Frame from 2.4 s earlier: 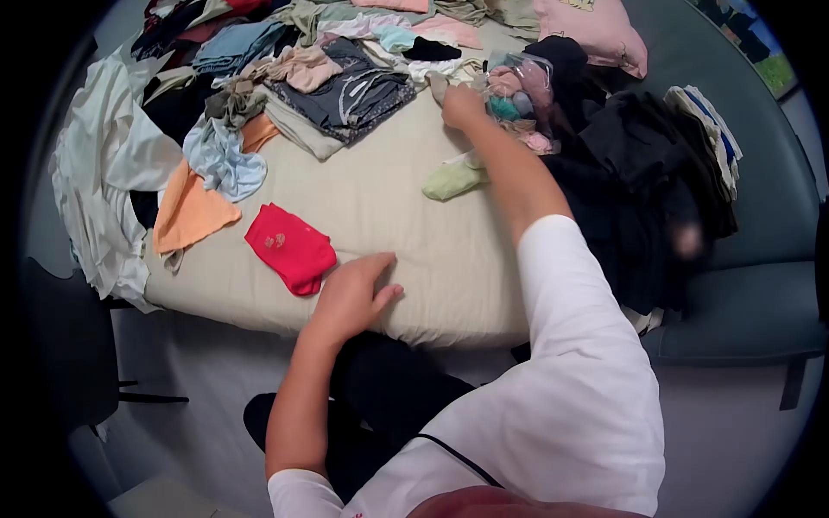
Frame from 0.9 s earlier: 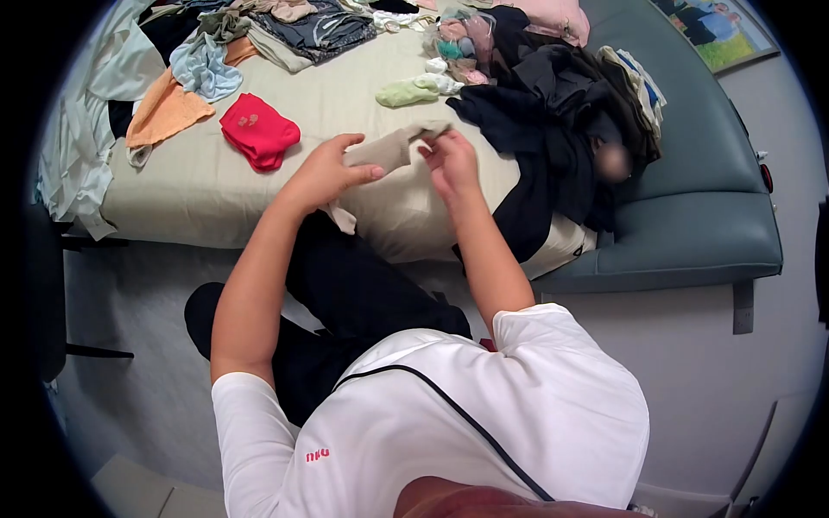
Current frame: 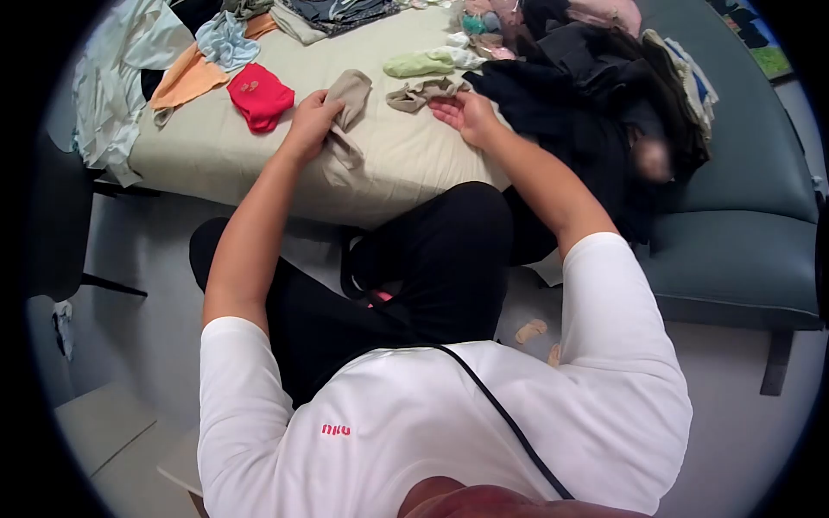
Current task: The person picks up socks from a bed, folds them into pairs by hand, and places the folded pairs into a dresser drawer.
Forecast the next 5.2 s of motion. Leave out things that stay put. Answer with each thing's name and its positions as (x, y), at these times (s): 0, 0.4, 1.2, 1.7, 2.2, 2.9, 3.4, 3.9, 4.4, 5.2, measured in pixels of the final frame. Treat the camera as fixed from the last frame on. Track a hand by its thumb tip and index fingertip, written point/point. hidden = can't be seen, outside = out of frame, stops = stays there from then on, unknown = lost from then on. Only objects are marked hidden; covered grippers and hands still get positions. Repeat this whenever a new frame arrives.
beige sock: (346, 104) (371, 103) (351, 102) (367, 116) (373, 114) (339, 129) (330, 126) (363, 135) (371, 118) (396, 120)
left hand: (345, 102)/(347, 98) (350, 107)/(348, 95) (337, 126)/(332, 113) (332, 102)/(323, 110) (327, 111)/(314, 101) (318, 122)/(314, 104) (313, 118)/(311, 104) (327, 121)/(310, 100) (398, 170)/(399, 130) (392, 148)/(378, 113)
right hand: (455, 92)/(437, 90) (459, 84)/(446, 85) (400, 71)/(411, 68) (412, 97)/(424, 109) (411, 94)/(419, 96) (367, 127)/(374, 122) (375, 138)/(378, 130) (400, 126)/(417, 128) (417, 109)/(443, 109) (411, 116)/(429, 114)

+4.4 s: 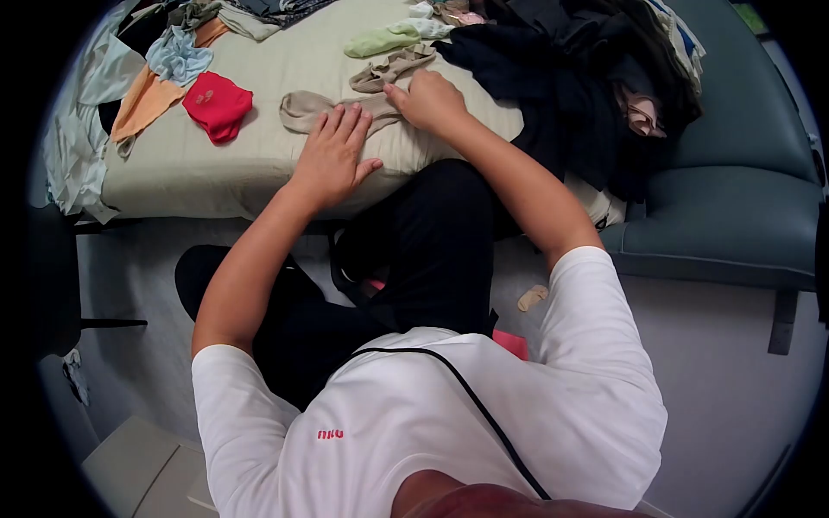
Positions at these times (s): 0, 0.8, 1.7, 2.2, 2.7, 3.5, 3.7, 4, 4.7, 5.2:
beige sock: (330, 110) (361, 105) (368, 135) stops
beige sock: (391, 69) (391, 69) (427, 15) (416, 98) (387, 85) (367, 116) (358, 116) (366, 113) (366, 117) (340, 116)
left hand: (374, 157)/(369, 114) (365, 133)/(345, 99) (337, 24)/(340, 29) (347, 50)/(355, 26) (310, 89)/(313, 81) (329, 105)/(324, 96) (303, 97)/(289, 97) (336, 119)/(330, 107) (323, 98)/(317, 90) (301, 97)/(286, 97)
right hand: (386, 88)/(415, 84) (381, 96)/(400, 91) (471, 25)/(456, 25) (412, 71)/(405, 28) (407, 37)/(401, 32) (418, 91)/(401, 95) (411, 84)/(394, 86) (391, 89)/(400, 66) (389, 93)/(402, 66) (360, 120)/(369, 94)

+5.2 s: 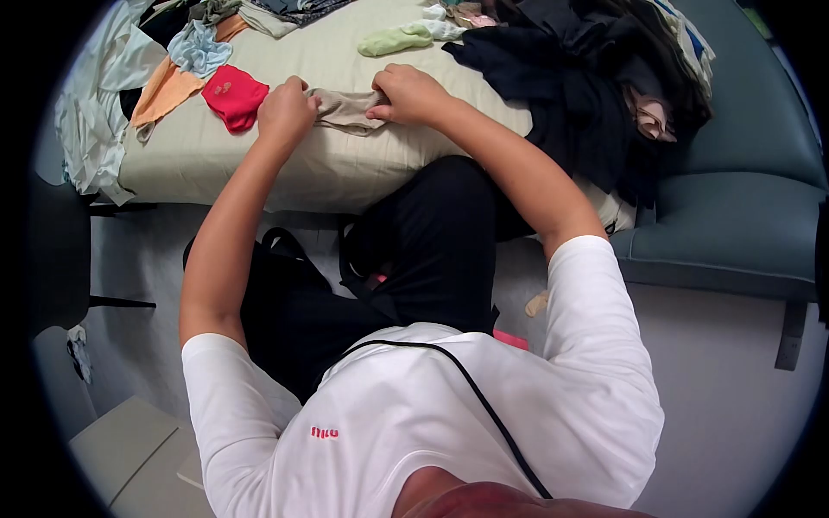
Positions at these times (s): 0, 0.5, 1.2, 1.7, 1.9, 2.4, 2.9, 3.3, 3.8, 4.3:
beige sock: (356, 129) (356, 129) (356, 129) (356, 129) (356, 129) (331, 112) (292, 108) (330, 111) (296, 98) (195, 109)
beige sock: (346, 107) (338, 106) (353, 101) (354, 108) (365, 104) (338, 99) (311, 95) (334, 101) (308, 84) (221, 91)
left hand: (314, 92)/(300, 91) (289, 89)/(290, 74) (350, 138)/(362, 113) (344, 142)/(361, 117) (347, 142)/(360, 115) (364, 152)/(352, 113) (352, 163)/(339, 123) (327, 125)/(316, 111) (303, 91)/(299, 90) (225, 100)/(236, 97)
right hand: (370, 115)/(379, 91) (366, 101)/(364, 85) (398, 114)/(380, 108) (387, 132)/(378, 94) (403, 107)/(405, 77) (363, 68)/(369, 72) (328, 114)/(325, 81) (334, 88)/(349, 76) (325, 90)/(329, 82) (244, 146)/(242, 135)

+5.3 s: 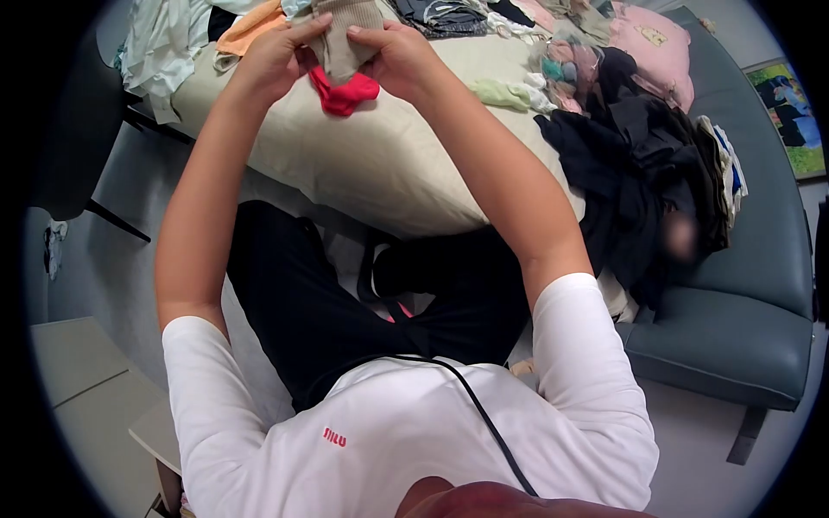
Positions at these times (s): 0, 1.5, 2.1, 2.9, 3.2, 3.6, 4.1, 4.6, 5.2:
beige sock: (345, 41) (343, 75) (336, 69) stops
beige sock: (345, 34) (347, 71) (341, 65) stops
light green socks: (500, 93) (500, 93) (481, 82) (440, 112) (425, 122) (420, 112) (443, 144) stops
white ankle sock: (535, 98) (535, 98) (534, 91) (507, 104) (496, 110) stops
left hand: (326, 10)/(336, 15) (343, 54)/(347, 31) (441, 126)/(445, 100) (446, 114)/(447, 101) (432, 102)/(437, 100) (420, 109)/(426, 109) (421, 164)/(430, 116) (226, 293)/(225, 297) (310, 380)/(304, 375)
right hand: (353, 27)/(343, 24) (377, 87)/(380, 60) (495, 97)/(503, 91) (475, 106)/(475, 96) (447, 115)/(446, 100) (451, 123)/(444, 112) (510, 151)/(498, 154) (464, 386)/(464, 386) (463, 376)/(462, 379)

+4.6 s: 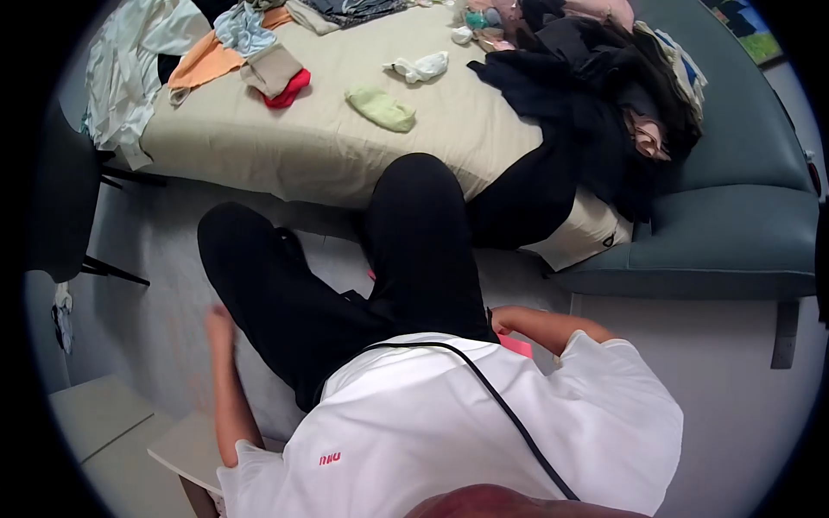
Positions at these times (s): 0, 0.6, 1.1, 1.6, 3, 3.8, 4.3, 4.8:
light green socks: (381, 107) (381, 107) (381, 107) (381, 107) (372, 99) (329, 69) (266, 68) (258, 66)
left hand: (222, 304)/(222, 309) (318, 373)/(313, 370) (305, 349)/(298, 340) (298, 95)/(288, 92) (355, 99)/(347, 84) (323, 86)/(313, 86) (261, 76)/(250, 80) (262, 78)/(265, 69)
right hand: (472, 346)/(472, 346) (468, 336)/(468, 339) (475, 347)/(473, 351) (445, 121)/(445, 121) (395, 94)/(399, 97) (339, 37)/(339, 39) (256, 47)/(258, 29) (257, 80)/(263, 43)

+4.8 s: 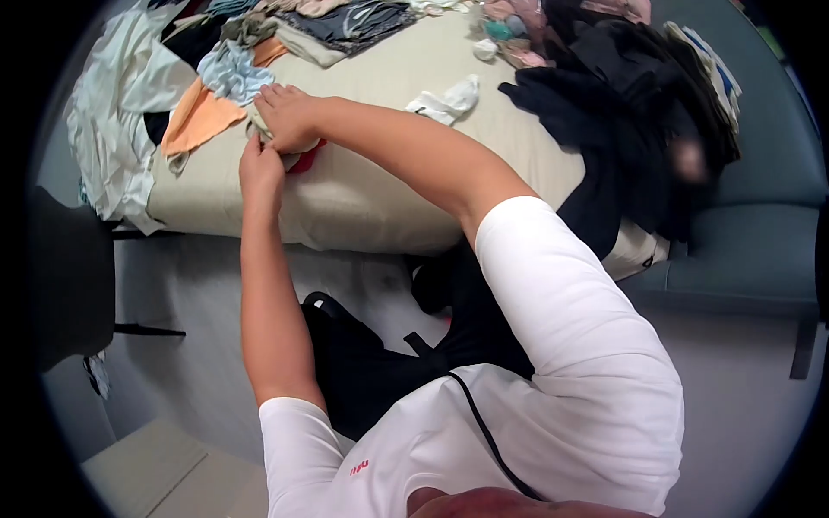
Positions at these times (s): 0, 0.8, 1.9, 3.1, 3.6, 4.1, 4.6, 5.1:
light green socks: (260, 123) (284, 121) stops
white ankle sock: (447, 101) (413, 151) (404, 128) (383, 137) (391, 114) (392, 120) (394, 122) (405, 126)
left hand: (269, 139)/(270, 124) (394, 140)/(409, 148) (435, 155)/(430, 152) (386, 141)/(386, 149) (400, 129)/(408, 130) (411, 141)/(412, 138) (415, 143)/(420, 139) (390, 117)/(412, 120)
right hand: (263, 142)/(260, 95) (415, 166)/(402, 161) (433, 154)/(430, 142) (421, 153)/(415, 145) (417, 129)/(406, 129) (424, 131)/(417, 126) (425, 136)/(424, 127) (435, 130)/(428, 125)

